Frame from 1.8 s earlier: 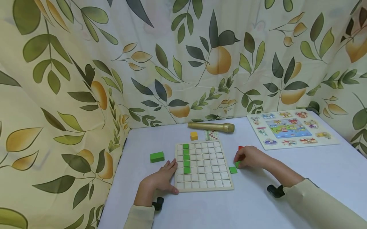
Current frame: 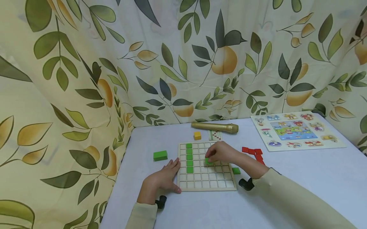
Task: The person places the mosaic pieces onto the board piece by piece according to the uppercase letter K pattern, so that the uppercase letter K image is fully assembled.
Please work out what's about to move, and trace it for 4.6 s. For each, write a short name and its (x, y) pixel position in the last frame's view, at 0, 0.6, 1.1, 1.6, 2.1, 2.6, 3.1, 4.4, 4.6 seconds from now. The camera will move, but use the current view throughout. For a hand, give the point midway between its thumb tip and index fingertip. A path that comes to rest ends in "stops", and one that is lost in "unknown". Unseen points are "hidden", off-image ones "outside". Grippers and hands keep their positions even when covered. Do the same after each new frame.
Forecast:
green square mosaic tile: (208, 162) (196, 168) (191, 173) (189, 177) stops
right hand: (213, 160) (201, 165) (196, 170) (195, 175) (195, 176) (195, 175) (201, 167) (234, 159) (237, 162)

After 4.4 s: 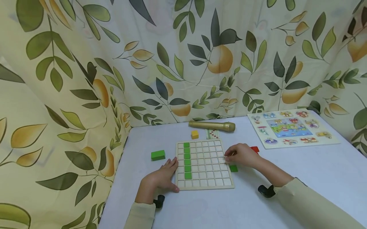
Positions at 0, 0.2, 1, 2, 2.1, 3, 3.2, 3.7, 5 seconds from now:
green square mosaic tile: (233, 169) (233, 169) (233, 168) (224, 159) (223, 159) (204, 162) (201, 165) (193, 171) (188, 183)
right hand: (231, 158) (234, 160) (237, 169) (230, 156) (228, 156) (210, 160) (206, 162) (199, 168) (194, 182)

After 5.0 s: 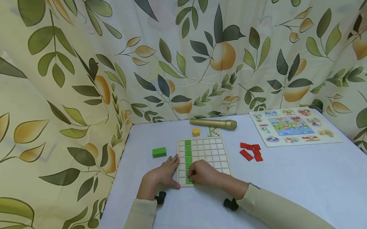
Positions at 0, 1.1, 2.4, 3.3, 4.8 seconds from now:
red square mosaic tile: (249, 157) (249, 157) (249, 157) (249, 157) (210, 152)
right hand: (196, 179) (220, 159) (254, 156) (254, 156) (216, 149)

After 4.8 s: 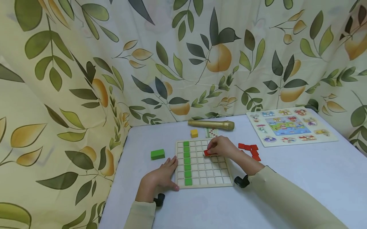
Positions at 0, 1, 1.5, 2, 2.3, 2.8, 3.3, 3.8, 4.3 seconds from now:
red square mosaic tile: (208, 153) (194, 159) stops
right hand: (214, 150) (201, 158) (201, 159) (210, 152) (219, 149) (236, 149) (250, 152) (259, 156) (260, 159)

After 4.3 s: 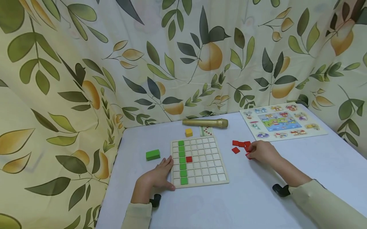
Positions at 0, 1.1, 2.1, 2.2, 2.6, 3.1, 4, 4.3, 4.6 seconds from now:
red square mosaic tile: (249, 156) (231, 146) (207, 146) (205, 146) (198, 149) (195, 152) stops
right hand: (254, 155) (237, 145) (213, 143) (211, 144) (204, 146) (201, 149) (201, 150) (208, 147) (217, 145)

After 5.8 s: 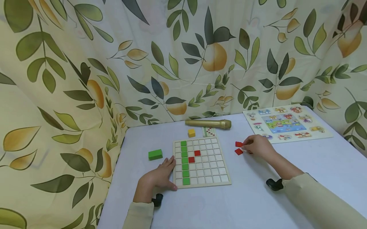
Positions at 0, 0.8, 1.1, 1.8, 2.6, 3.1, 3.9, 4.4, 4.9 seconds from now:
red square mosaic tile: (251, 151) (251, 151) (251, 151) (245, 146) (225, 141) (213, 140) (203, 145) stops
right hand: (248, 148) (257, 150) (255, 151) (252, 146) (231, 139) (220, 138) (210, 143) stops

